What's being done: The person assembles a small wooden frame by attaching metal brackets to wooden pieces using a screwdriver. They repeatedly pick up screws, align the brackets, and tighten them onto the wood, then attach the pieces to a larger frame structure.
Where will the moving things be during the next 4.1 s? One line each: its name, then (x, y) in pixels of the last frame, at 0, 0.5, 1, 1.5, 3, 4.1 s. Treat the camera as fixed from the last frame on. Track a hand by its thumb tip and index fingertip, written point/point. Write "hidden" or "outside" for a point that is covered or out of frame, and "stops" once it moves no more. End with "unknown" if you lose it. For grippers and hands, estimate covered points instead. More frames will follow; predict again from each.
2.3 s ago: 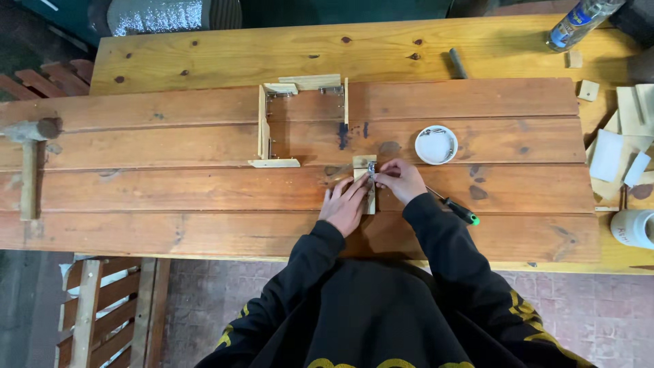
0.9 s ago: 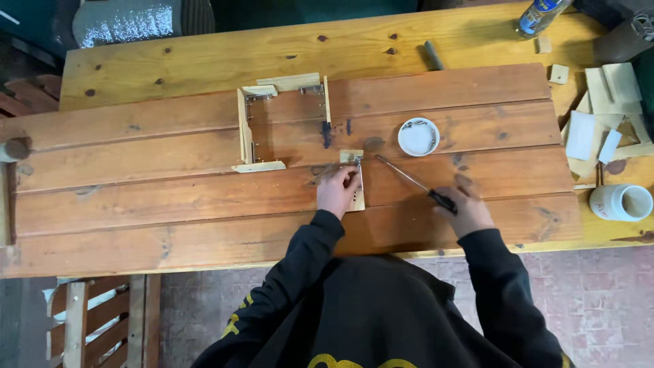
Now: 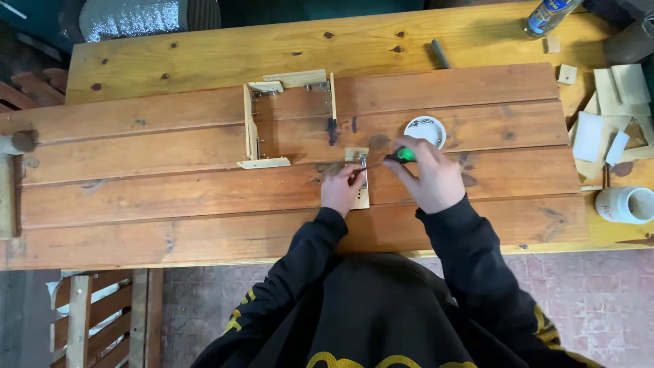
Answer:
screwdriver with black and green handle: (393, 157) (382, 148) (377, 149) (392, 151) (373, 151) (381, 146)
right hand: (385, 158)/(392, 139) (369, 148)/(392, 140) (379, 154)/(378, 142) (395, 153)/(396, 141) (374, 162)/(366, 138) (365, 149)/(406, 150)

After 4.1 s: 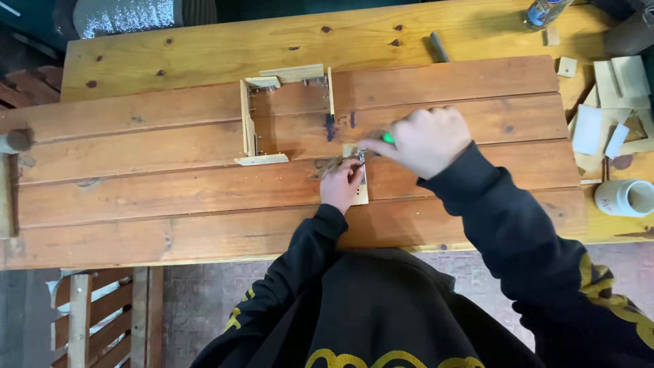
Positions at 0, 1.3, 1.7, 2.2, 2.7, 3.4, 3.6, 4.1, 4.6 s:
screwdriver with black and green handle: (380, 141) (371, 139) (375, 143) (377, 147) (375, 141) (370, 152) (378, 148) (381, 144) (378, 142)
right hand: (364, 145)/(406, 145) (376, 153)/(371, 124) (363, 153)/(391, 140) (361, 143)/(396, 132) (360, 148)/(390, 143) (374, 159)/(372, 151) (358, 159)/(383, 144) (366, 155)/(398, 147) (367, 152)/(391, 143)

